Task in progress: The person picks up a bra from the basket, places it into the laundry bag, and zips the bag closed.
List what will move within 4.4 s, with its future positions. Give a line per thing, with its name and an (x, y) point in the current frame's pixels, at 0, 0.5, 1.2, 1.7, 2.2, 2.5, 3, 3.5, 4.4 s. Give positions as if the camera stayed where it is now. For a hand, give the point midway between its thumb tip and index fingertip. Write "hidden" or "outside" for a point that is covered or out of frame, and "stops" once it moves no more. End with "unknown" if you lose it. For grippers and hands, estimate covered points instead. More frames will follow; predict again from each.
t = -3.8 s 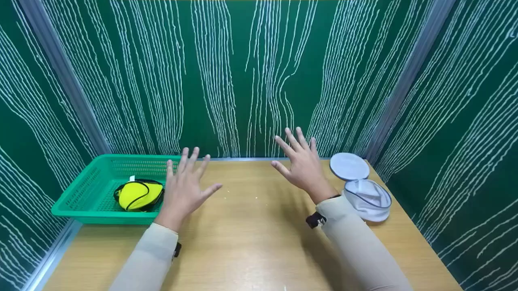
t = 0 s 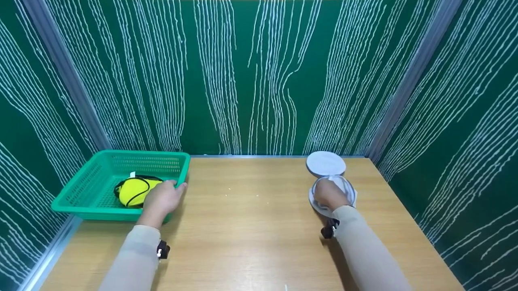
white mesh laundry bag: hidden (326, 186) (310, 186) (296, 186) (285, 188) (281, 189) (276, 189) (272, 189) (265, 191)

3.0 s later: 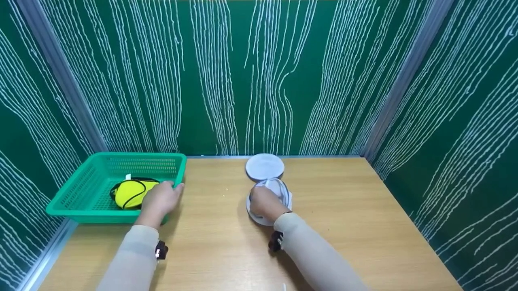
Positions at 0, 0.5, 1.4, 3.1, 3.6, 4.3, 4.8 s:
white mesh laundry bag: (273, 188) (269, 188) (262, 191) (256, 202) stops
yellow bra with black straps: (134, 194) (134, 194) (134, 194) hidden hidden (147, 193) (147, 186)
right hand: (263, 203) (262, 205) (253, 206) (284, 185) stops

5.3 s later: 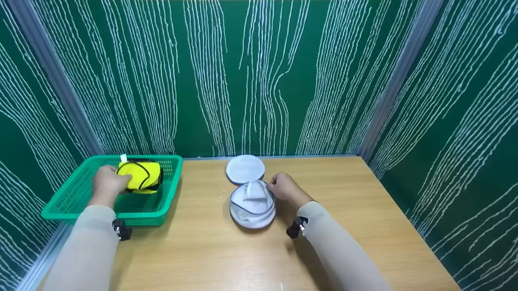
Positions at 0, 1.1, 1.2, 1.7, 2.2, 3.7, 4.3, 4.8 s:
white mesh laundry bag: (253, 203) (247, 203) (247, 203) (248, 213) (250, 211) (244, 206) (243, 212) (241, 205)
yellow bra with black straps: (140, 176) (219, 161) (227, 165) (246, 190) (246, 199) (242, 197) (236, 199) (237, 199)
left hand: (135, 172) (216, 156) (223, 159) (245, 180) (250, 194) (232, 192) (237, 188) (249, 180)
right hand: (281, 186) (276, 187) (275, 187) (276, 187) (274, 180) (274, 172) (248, 199) (257, 197)

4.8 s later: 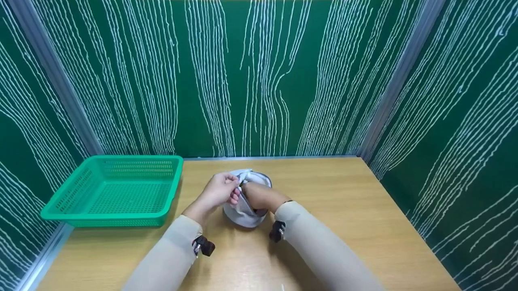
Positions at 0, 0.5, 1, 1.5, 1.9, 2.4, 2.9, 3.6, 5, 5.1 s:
left hand: (249, 180) (241, 175) (243, 178) (241, 179) (239, 175) (238, 179) (239, 180) (240, 181) (235, 181) (234, 181)
right hand: (257, 198) (252, 194) (251, 185) (275, 167) (269, 178) (266, 181) (263, 173) (262, 173) (269, 163) (268, 163)

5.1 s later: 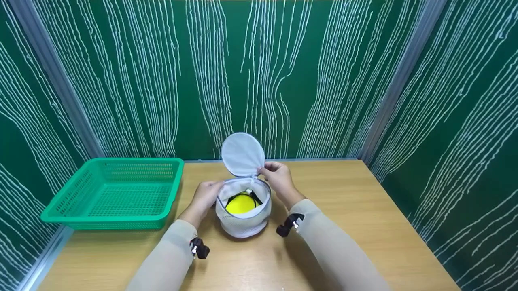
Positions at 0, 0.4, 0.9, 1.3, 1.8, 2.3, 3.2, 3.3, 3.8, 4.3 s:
left hand: (235, 184) (234, 185) (232, 187) (232, 187) (235, 181) (236, 179) (248, 178) stops
right hand: (269, 166) (270, 167) (270, 172) (271, 176) (273, 180) (266, 182) (261, 175) (258, 176) (260, 180) (261, 176)

